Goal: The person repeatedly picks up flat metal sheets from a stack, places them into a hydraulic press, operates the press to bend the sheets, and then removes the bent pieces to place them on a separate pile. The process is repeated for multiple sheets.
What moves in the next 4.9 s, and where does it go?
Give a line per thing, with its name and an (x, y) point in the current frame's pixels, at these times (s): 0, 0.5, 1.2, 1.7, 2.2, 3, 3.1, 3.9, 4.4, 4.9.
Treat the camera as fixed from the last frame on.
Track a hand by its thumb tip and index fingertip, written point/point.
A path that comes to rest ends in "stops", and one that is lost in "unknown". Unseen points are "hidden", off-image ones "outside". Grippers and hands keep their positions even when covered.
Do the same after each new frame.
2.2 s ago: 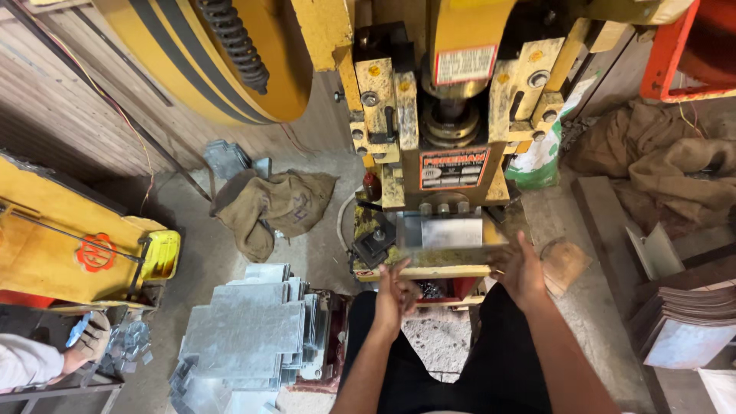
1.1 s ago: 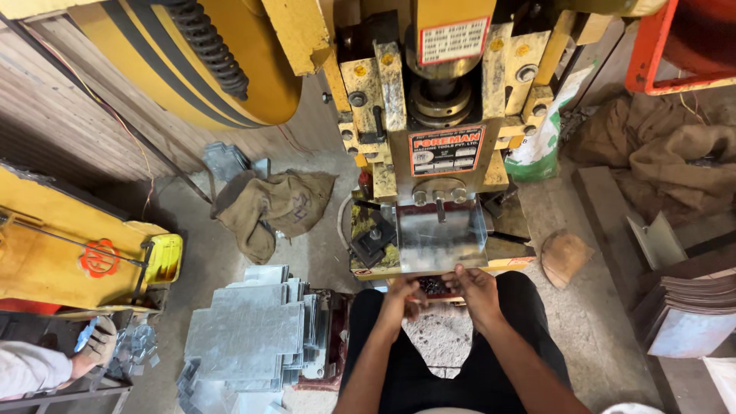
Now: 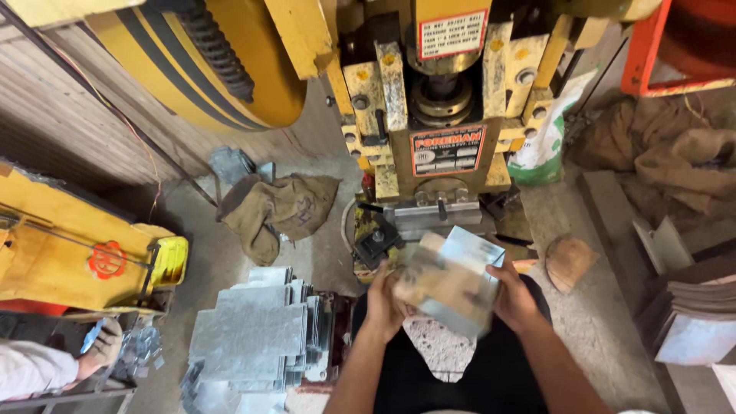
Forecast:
notched galvanized metal sheet: (449, 282) (442, 233) (438, 231) (444, 238) (434, 276) outside outside hidden hidden hidden
notched galvanized metal sheet: (248, 332) (248, 332) (248, 332) (248, 332) (248, 332) (230, 357) (221, 365) (453, 314) (455, 269) (440, 262)
left hand: (390, 267)/(415, 274) (414, 260)/(406, 242) (407, 256)/(385, 251) (424, 273)/(394, 245) (419, 329)/(422, 324) (214, 363)/(172, 378) (190, 382)/(154, 404) (414, 333)/(419, 329) (404, 288)/(408, 284) (406, 294)/(412, 298)
right hand: (493, 262)/(487, 245) (462, 256)/(487, 228) (462, 254)/(488, 230) (466, 258)/(479, 237) (470, 278)/(470, 263) (411, 324)/(398, 325) (419, 320)/(405, 321) (506, 305)/(491, 327) (501, 297)/(492, 279) (488, 284)/(494, 258)

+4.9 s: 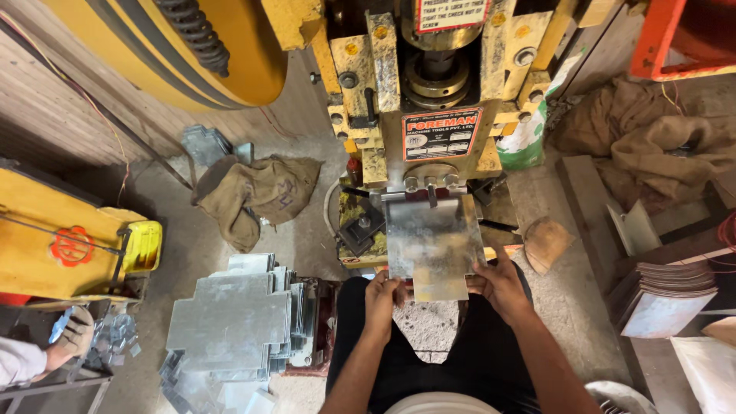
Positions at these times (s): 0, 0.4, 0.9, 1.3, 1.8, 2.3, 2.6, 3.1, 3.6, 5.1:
notched galvanized metal sheet: (432, 244) (436, 241) (441, 225) (452, 235) (442, 242) (438, 236) (437, 236) (440, 224) (437, 230) (461, 234)
left hand: (395, 276)/(401, 279) (386, 264)/(399, 263) (373, 257)/(399, 251) (404, 267)/(430, 255) (406, 268)/(407, 257) (393, 268)/(402, 267) (384, 261)/(399, 267) (374, 253)/(397, 245) (408, 256)/(409, 245) (452, 253)/(459, 265)
right hand: (476, 265)/(482, 240) (492, 251)/(484, 236) (515, 225)/(500, 222) (468, 283)/(463, 270) (494, 266)/(496, 248) (489, 254)/(483, 240) (500, 242)/(485, 250) (505, 218)/(487, 219) (465, 254)/(460, 249) (515, 241)/(488, 247)

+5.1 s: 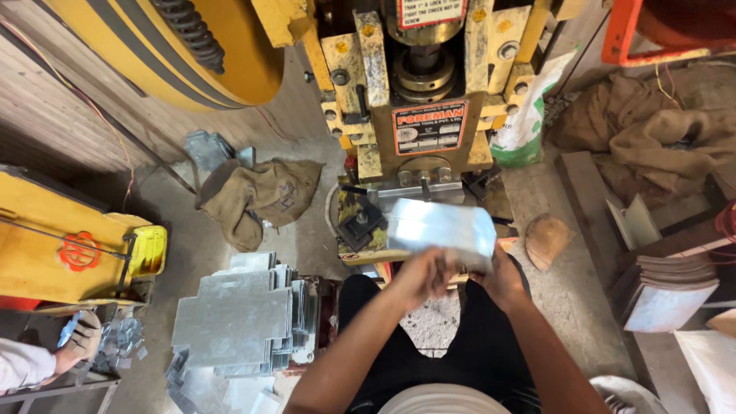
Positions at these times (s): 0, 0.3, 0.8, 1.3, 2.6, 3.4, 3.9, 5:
notched galvanized metal sheet: (442, 232) (436, 246) (420, 213) (418, 214) outside hidden hidden hidden
notched galvanized metal sheet: (232, 320) (232, 320) (232, 320) (232, 320) (232, 320) (198, 321) (423, 296) (417, 241)
left hand: (438, 253)/(445, 264) (375, 251)/(399, 249) (391, 239)/(389, 232) (391, 240)/(372, 234) (323, 266)/(318, 258) (185, 342)/(169, 345) (391, 319)/(385, 329) (380, 266)/(386, 254)
right hand: (501, 239)/(475, 246) (483, 236)/(481, 223) (447, 233)/(464, 201) (445, 236)/(468, 208) (331, 354)/(318, 359) (426, 291)/(413, 296) (480, 275)/(457, 276) (468, 251)/(468, 234)

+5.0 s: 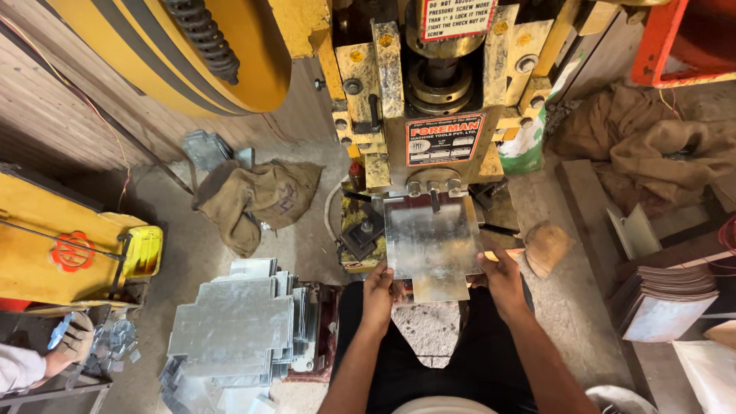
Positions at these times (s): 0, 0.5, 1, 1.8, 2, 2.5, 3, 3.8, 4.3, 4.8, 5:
notched galvanized metal sheet: (431, 244) (433, 242) (446, 233) (432, 239) (434, 239) (431, 237) (436, 237) (432, 233) (430, 234) (432, 223) (436, 218)
left hand: (390, 268)/(396, 255) (371, 259)/(398, 256) (383, 257)/(411, 250) (387, 268)/(394, 266) (391, 272)/(398, 262) (373, 263)/(394, 264) (386, 264)/(423, 265) (399, 262)/(393, 244) (412, 291)/(420, 286) (436, 240)/(439, 253) (439, 230)/(446, 248)
right hand: (479, 255)/(480, 237) (504, 239)/(476, 240) (491, 235)/(487, 226) (479, 265)/(480, 243) (483, 263)/(481, 248) (491, 240)/(480, 251) (485, 225)/(478, 226) (449, 260)/(447, 264) (449, 264)/(446, 269) (464, 263)/(455, 271) (488, 258)/(465, 267)

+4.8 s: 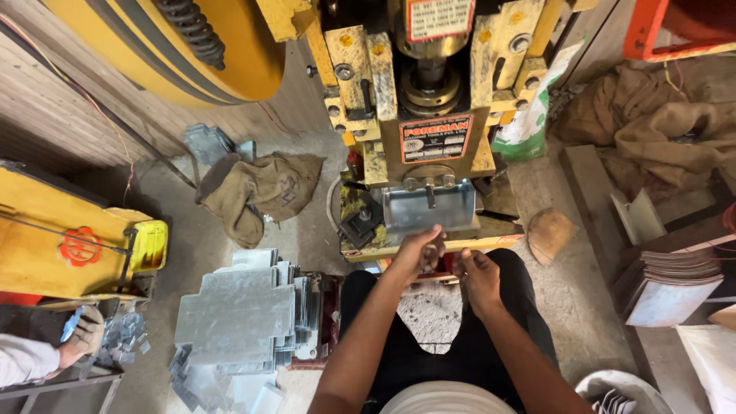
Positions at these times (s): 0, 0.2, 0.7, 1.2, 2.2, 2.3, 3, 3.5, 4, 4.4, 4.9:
notched galvanized metal sheet: (429, 210) (432, 206) (444, 263) (429, 204) (435, 197) (434, 197) (311, 301) hidden hidden hidden hidden
notched galvanized metal sheet: (233, 316) (233, 316) (233, 316) (233, 316) (233, 316) (233, 316) (233, 316) (233, 316) (233, 316) (222, 325) (249, 262)
left hand: (436, 228)/(440, 241) (439, 217)/(446, 236) (385, 242)/(413, 251) (399, 236)/(397, 225) (411, 236)/(382, 202) (409, 240)/(381, 204) (429, 295)/(427, 286) (298, 270)/(287, 251) (189, 367)/(179, 387) (201, 354)/(188, 367) (236, 296)/(223, 290)
right hand: (466, 251)/(457, 259) (490, 245)/(468, 254) (487, 230)/(478, 224) (456, 232)/(475, 198) (459, 218)/(473, 194) (470, 215)/(475, 198) (379, 285)/(364, 283) (316, 385)/(313, 398) (425, 316)/(415, 328) (424, 303)/(412, 310) (432, 302)/(420, 310)

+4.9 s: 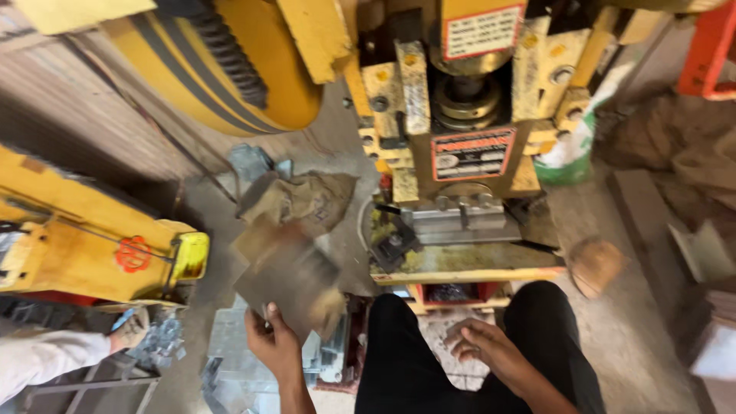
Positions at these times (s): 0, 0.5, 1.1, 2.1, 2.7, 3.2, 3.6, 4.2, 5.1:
notched galvanized metal sheet: (287, 279) (468, 288) (467, 266) (471, 242) (472, 255) (468, 257) (470, 257) (468, 244) (463, 250)
left hand: (270, 309)/(258, 302) (413, 277)/(418, 273) (421, 274)/(429, 275) (407, 268)/(440, 261) (441, 286)/(427, 265) (426, 286)/(429, 276) (411, 278)/(431, 286) (411, 268)/(448, 271) (434, 279)/(431, 270)
right hand: (465, 329)/(452, 336) (512, 317)/(505, 296) (521, 278)/(519, 260) (535, 236)/(523, 236) (532, 293)/(535, 276) (526, 281)/(525, 262) (546, 265)/(521, 277) (525, 237)/(511, 236) (483, 281)/(478, 284)

